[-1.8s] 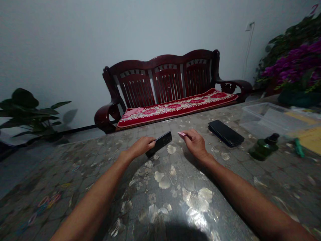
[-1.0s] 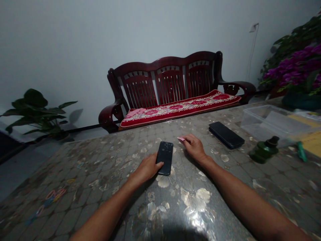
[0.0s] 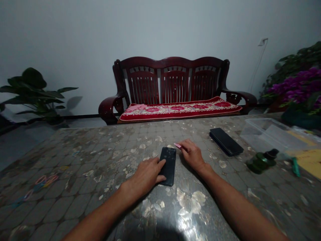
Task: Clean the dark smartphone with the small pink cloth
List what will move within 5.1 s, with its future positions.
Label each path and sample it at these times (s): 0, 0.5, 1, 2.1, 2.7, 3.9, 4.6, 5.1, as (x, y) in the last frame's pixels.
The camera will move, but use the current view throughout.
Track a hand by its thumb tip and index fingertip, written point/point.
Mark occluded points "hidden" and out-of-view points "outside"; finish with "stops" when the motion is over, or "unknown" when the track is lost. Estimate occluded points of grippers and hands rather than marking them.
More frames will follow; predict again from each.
small pink cloth: (178, 145) (169, 155) (168, 153) (172, 148) (172, 149) (164, 151) (168, 149) (169, 150)
left hand: (164, 179)/(165, 164) (162, 189)/(170, 174) (165, 187)/(170, 176) (166, 187)/(169, 175) (166, 187)/(170, 173) (165, 186)/(171, 171) (165, 185)/(171, 173) (166, 175)/(168, 168)
right hand: (181, 147)/(176, 146) (171, 157)/(168, 157) (171, 155)/(167, 156) (174, 150)/(172, 151) (173, 150)/(171, 150) (165, 154)/(163, 154) (171, 151)/(168, 152) (172, 151)/(169, 153)

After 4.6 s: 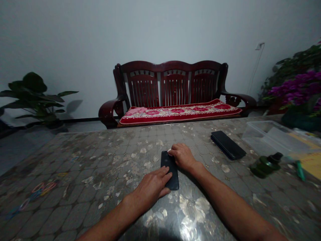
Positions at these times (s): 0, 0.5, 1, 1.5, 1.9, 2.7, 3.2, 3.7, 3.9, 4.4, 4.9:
dark smartphone: (170, 169) (170, 170) (169, 172) (164, 159) (167, 162) (166, 166) (164, 169) (164, 170) (164, 168) stops
small pink cloth: (170, 153) (171, 154) (178, 161) (179, 151) (178, 149) (173, 151) (169, 157) (166, 159) (170, 153) (174, 156) (175, 159)
left hand: (167, 191)/(173, 178) (168, 180)/(170, 173) (159, 165)/(180, 159) (151, 160)/(158, 153) (162, 174)/(159, 163) (158, 186)/(167, 171) (159, 186)/(168, 172) stops
right hand: (172, 155)/(170, 157) (174, 156)/(170, 157) (181, 161)/(176, 163) (184, 151)/(176, 151) (181, 150)/(176, 150) (177, 153)/(173, 154) (170, 157)/(168, 158) (167, 158)/(165, 159) (172, 154)/(169, 155) (176, 157)/(173, 158) (179, 160)/(174, 161)

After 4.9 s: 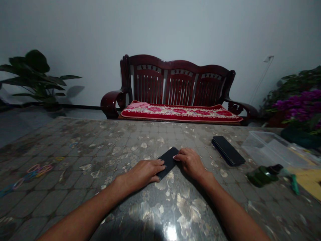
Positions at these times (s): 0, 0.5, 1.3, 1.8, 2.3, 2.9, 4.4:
small pink cloth: (176, 158) (171, 163) (175, 153) (170, 155) (171, 154) (168, 150) (168, 145)
left hand: (159, 180)/(166, 170) (159, 181)/(165, 170) (160, 180)/(166, 169) (164, 179)/(166, 170) (166, 180)/(168, 168) (167, 178)/(167, 170) (166, 177)/(168, 168)
right hand: (179, 159)/(174, 160) (176, 165)/(170, 166) (177, 155)/(173, 156) (173, 156)/(168, 155) (175, 155)/(171, 156) (172, 150)/(169, 152) (170, 146)/(169, 147)

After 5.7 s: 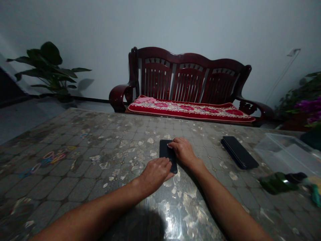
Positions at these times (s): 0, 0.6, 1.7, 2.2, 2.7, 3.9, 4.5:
left hand: (171, 175)/(169, 167) (169, 171)/(169, 164) (166, 163)/(167, 161) (166, 163)/(166, 161) (165, 163)/(166, 161) (176, 174)/(171, 158) (168, 168)/(173, 154)

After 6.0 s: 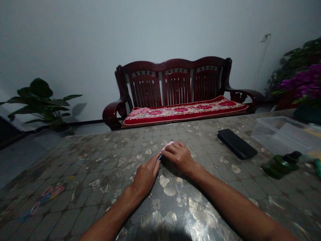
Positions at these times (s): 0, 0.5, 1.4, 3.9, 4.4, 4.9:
dark smartphone: (160, 155) (160, 156) (163, 153) hidden hidden (159, 138)
small pink cloth: (168, 146) (168, 146) (175, 140) (164, 143) stops
right hand: (165, 154)/(162, 153) (165, 155)/(162, 153) (179, 142)/(172, 139) (170, 149)/(161, 147) (170, 149)/(161, 146) (173, 151)/(162, 147)

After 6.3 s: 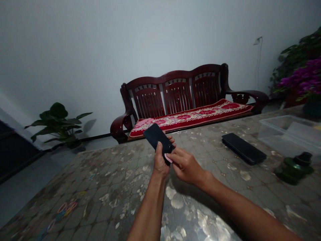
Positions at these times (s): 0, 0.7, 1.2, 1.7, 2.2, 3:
dark smartphone: (160, 143) (176, 149) (170, 156) (163, 146) (160, 152) (163, 154)
small pink cloth: (168, 158) (191, 145) (185, 158) (183, 153) (181, 148) (172, 147)
left hand: (159, 141)/(164, 136) (165, 154)/(172, 139) (157, 157)/(172, 147) (158, 149)/(150, 134) (154, 147)/(161, 141) (157, 151)/(165, 145)
right hand: (175, 160)/(165, 158) (186, 140)/(184, 142) (179, 151)/(176, 152) unknown

